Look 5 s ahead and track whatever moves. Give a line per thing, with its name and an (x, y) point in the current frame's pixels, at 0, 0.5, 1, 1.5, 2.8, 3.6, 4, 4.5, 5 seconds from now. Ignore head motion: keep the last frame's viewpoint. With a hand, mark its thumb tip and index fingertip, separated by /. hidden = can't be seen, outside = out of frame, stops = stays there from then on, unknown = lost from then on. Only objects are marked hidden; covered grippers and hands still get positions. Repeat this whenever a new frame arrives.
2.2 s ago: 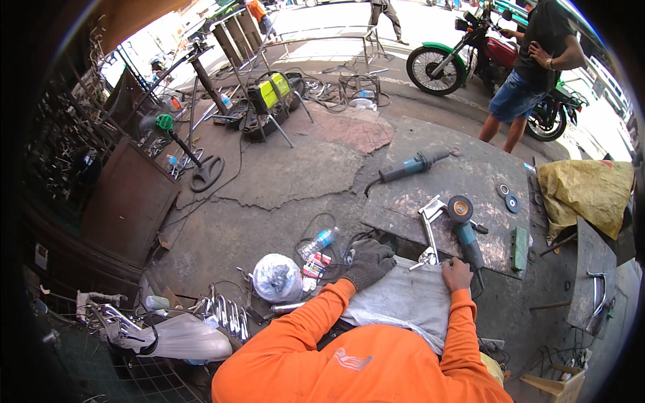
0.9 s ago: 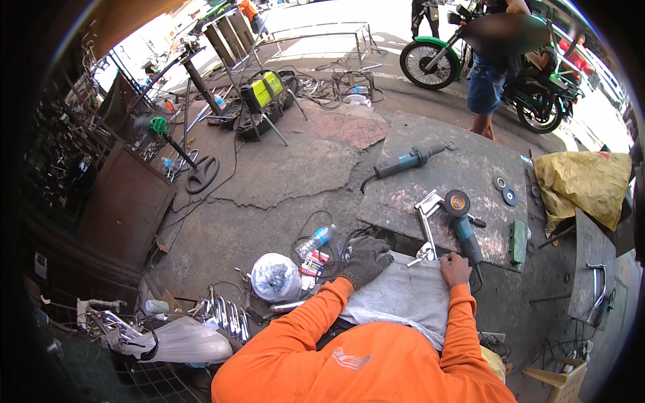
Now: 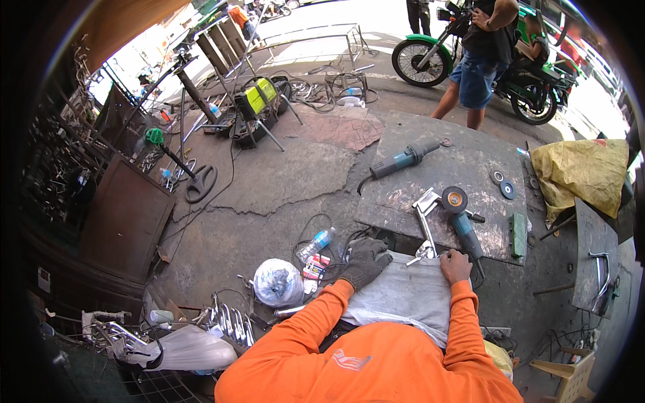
left hand: (389, 258)/(384, 247) (389, 259)/(385, 247) (389, 259)/(384, 248) (389, 258)/(383, 249) (389, 259)/(384, 248) (380, 257)/(376, 248) (376, 254)/(374, 247) (377, 255)/(373, 247) (382, 257)/(379, 246)

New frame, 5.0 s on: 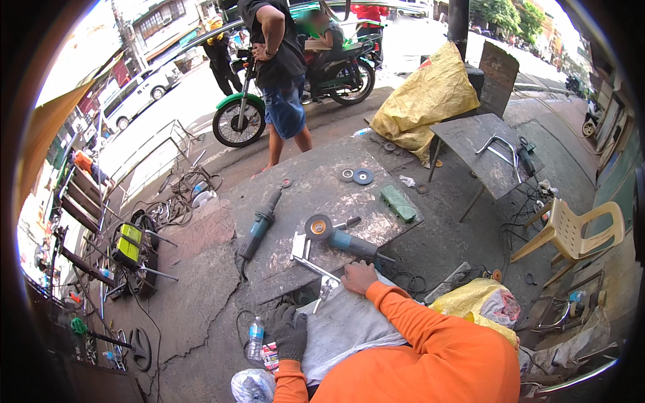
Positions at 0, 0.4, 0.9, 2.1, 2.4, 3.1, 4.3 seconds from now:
teal angle grinder with orange-centered disc: (341, 239) (341, 239) (341, 239) (355, 246) (350, 246) (354, 273) (415, 275)
left hand: (301, 316)/(292, 310) (303, 315)/(297, 310) (303, 313)/(297, 310) (319, 308)/(324, 294) (289, 282)/(290, 270) (368, 283)/(374, 278) (424, 263)/(417, 257)
right hand: (342, 278)/(348, 274) (344, 277)/(351, 274) (345, 269)/(349, 266) (370, 267)/(369, 260) (361, 268)/(358, 263) (376, 267)/(360, 267) (408, 276)/(412, 268)

